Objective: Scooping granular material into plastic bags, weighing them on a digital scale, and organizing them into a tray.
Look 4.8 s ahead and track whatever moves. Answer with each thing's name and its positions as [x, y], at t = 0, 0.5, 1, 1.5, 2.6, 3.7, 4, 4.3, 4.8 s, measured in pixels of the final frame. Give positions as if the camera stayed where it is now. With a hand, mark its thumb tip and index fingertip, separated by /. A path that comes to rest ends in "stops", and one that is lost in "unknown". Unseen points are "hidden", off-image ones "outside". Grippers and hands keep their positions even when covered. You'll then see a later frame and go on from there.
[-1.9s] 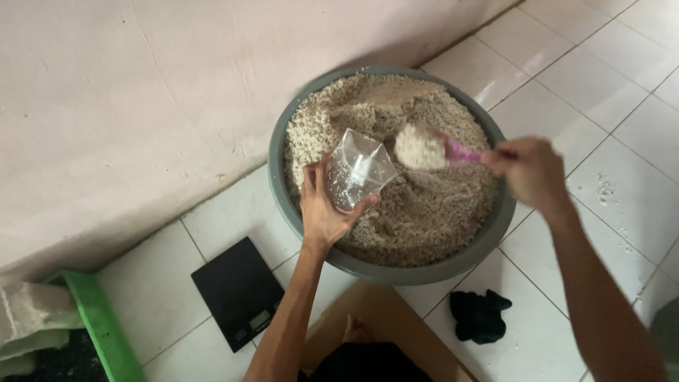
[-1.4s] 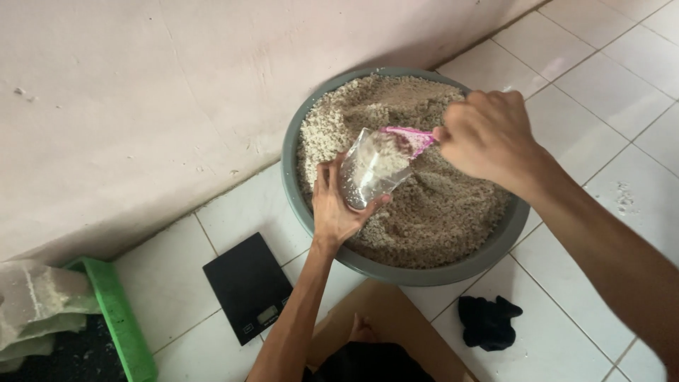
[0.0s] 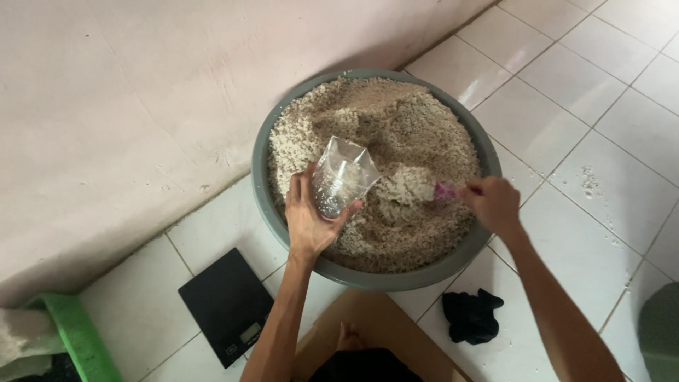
pink plastic scoop: [433, 189] [412, 138] [372, 154] [435, 125] [424, 153] [353, 152] [410, 114] [434, 109] [410, 155]
right hand: [460, 195]/[468, 195] [449, 126]/[467, 141] [393, 127]/[408, 140] [471, 103]/[488, 122] [459, 155]/[461, 162] [366, 136]/[389, 146] [449, 90]/[467, 116] [451, 117]/[467, 112] [429, 157]/[441, 162]

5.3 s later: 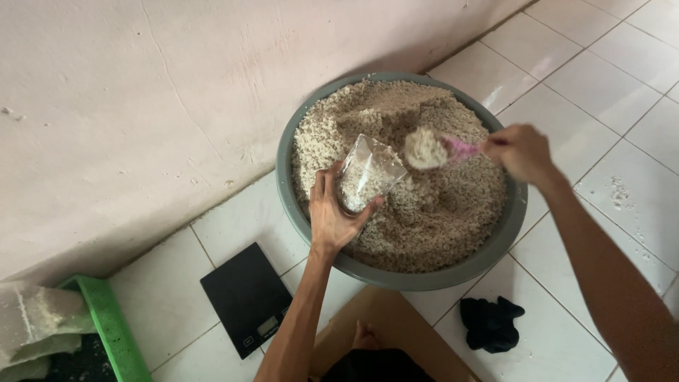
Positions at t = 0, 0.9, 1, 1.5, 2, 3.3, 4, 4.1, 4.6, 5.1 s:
clear plastic bag of granules: [368, 173] [369, 177] [368, 176] [368, 176] [366, 176] [375, 146] [378, 154] [376, 154] [390, 154] [422, 139]
pink plastic scoop: [448, 149] [401, 138] [404, 137] [424, 131] hidden hidden [431, 176] [435, 176] [459, 183] [459, 183]
left hand: [384, 202]/[346, 162] [384, 202]/[342, 161] [384, 202]/[343, 161] [384, 200]/[342, 163] [384, 208]/[344, 163] [396, 165]/[349, 136] [367, 187]/[343, 151] [366, 184]/[345, 153] [344, 174]/[344, 151] [362, 194]/[367, 159]
right hand: [482, 152]/[488, 158] [430, 120]/[454, 124] [435, 114]/[459, 123] [462, 117]/[490, 132] [433, 181]/[446, 185] [432, 191]/[448, 194] [428, 191]/[448, 193] [432, 188]/[449, 192] [361, 187]/[381, 141] [395, 150]/[425, 141]

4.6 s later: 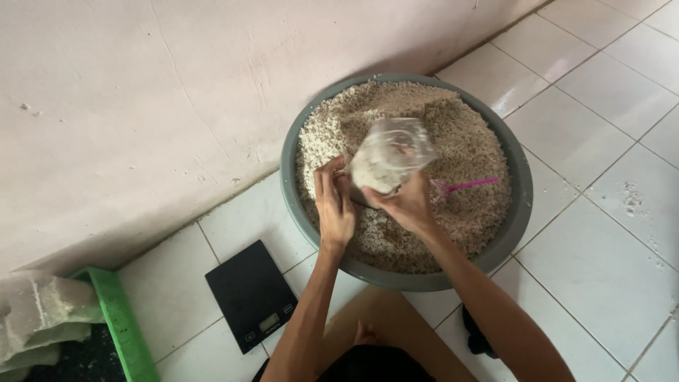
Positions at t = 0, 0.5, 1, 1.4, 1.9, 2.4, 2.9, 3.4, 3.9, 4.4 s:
clear plastic bag of granules: [390, 157] [424, 142] [412, 145] [404, 139] [408, 143] [378, 160] [357, 152] [362, 151] [365, 146] [371, 146]
pink plastic scoop: [451, 189] [451, 189] [451, 189] [451, 189] [451, 189] [451, 189] [451, 189] [451, 189] [452, 188] [484, 163]
left hand: [343, 176]/[344, 153] [361, 197]/[367, 162] [347, 186]/[334, 150] [354, 186]/[364, 180] [379, 193]/[340, 149] [376, 193]/[334, 151] [376, 187]/[327, 150] [378, 185]/[329, 149] [374, 183]/[327, 150] [374, 189]/[331, 154]
right hand: [360, 190]/[381, 144] [395, 153]/[427, 144] [399, 167]/[406, 160] [394, 156]/[396, 156] [369, 153]/[395, 137] [356, 204]/[388, 144] [377, 201]/[364, 200] [409, 182]/[408, 164] [471, 181]/[485, 189] [530, 162]/[530, 170]

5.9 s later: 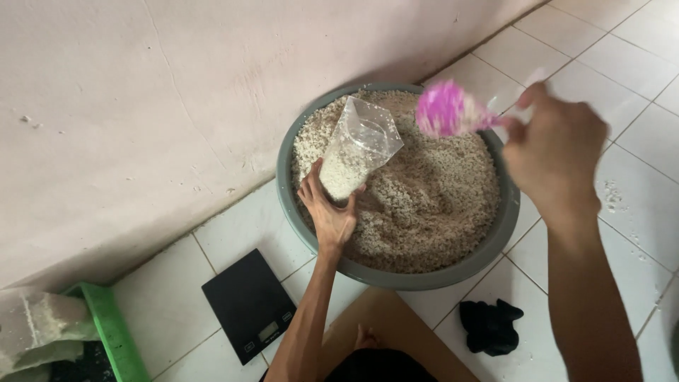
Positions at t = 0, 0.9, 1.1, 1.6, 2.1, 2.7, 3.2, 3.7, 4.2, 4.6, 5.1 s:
clear plastic bag of granules: [358, 146] [361, 147] [363, 149] [381, 157] [317, 202] [224, 313] [227, 308] [223, 302] [231, 303] stops
pink plastic scoop: [458, 112] [445, 188] stops
left hand: [357, 191]/[319, 160] [368, 188]/[328, 159] [367, 189]/[327, 156] [357, 210]/[321, 175] [277, 289]/[264, 272] [235, 345]/[199, 332] [235, 343]/[206, 328] [240, 343]/[208, 323] [240, 343]/[206, 329] [222, 343]/[203, 333] [213, 349]/[203, 335]
right hand: [516, 115]/[524, 103] [404, 189]/[405, 155] [360, 218]/[377, 165] [356, 188]/[373, 173] [331, 216]/[306, 212] [232, 336]/[228, 303] [230, 335]/[227, 296] [223, 323]/[231, 289] [242, 325]/[242, 293] [251, 322]/[249, 285] [262, 313]/[251, 277]

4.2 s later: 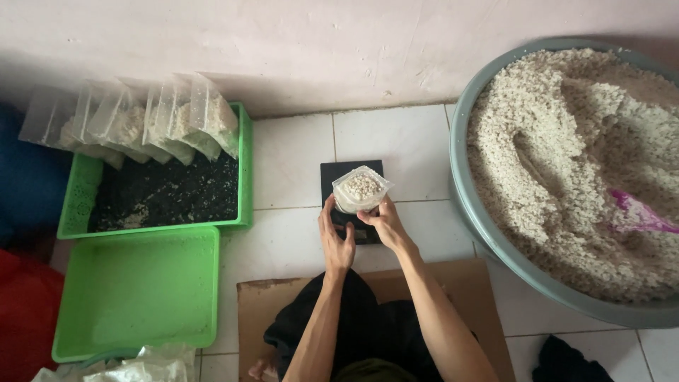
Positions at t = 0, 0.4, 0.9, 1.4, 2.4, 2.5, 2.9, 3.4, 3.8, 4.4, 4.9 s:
pink plastic scoop: [642, 216] [642, 216] [642, 216] [642, 216] [655, 221] [636, 223] [613, 196] [417, 161] [389, 162] [384, 176] [391, 172]
left hand: [350, 225]/[332, 196] [341, 215]/[329, 198] [332, 215]/[328, 200] [336, 212]/[328, 198] [350, 217]/[342, 202] [348, 218]/[339, 203] [348, 218]/[341, 203] [346, 218]/[336, 196] [348, 217]/[339, 193] [347, 218]/[337, 195] [339, 217]/[327, 197]
right hand: [356, 213]/[366, 187] [361, 215]/[374, 184] [373, 215]/[381, 179] [455, 201]/[455, 183] outside outside outside [471, 168]/[473, 175] [429, 155]/[439, 158] [425, 175]/[420, 169] [432, 173]/[436, 169]

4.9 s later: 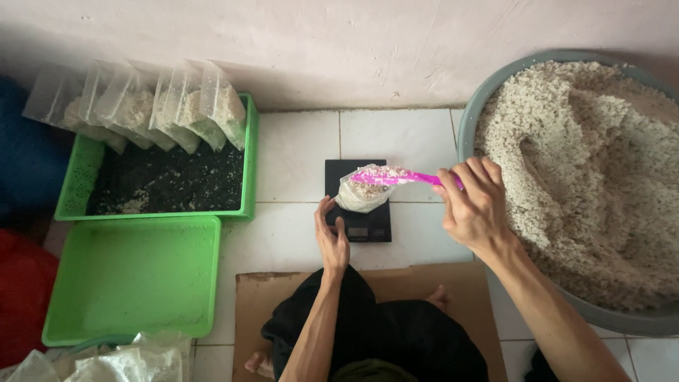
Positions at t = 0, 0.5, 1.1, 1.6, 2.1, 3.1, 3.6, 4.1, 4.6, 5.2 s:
pink plastic scoop: [393, 177] [396, 172] [664, 223] [616, 232] [631, 232] [577, 197] [409, 174] [393, 176] stops
right hand: [435, 179]/[438, 175] [438, 176]/[445, 175] outside outside/[676, 263] outside [640, 236]/[639, 232] [451, 178]/[459, 181] [431, 174]/[442, 177] [431, 180]/[441, 181] [437, 180]/[446, 171]

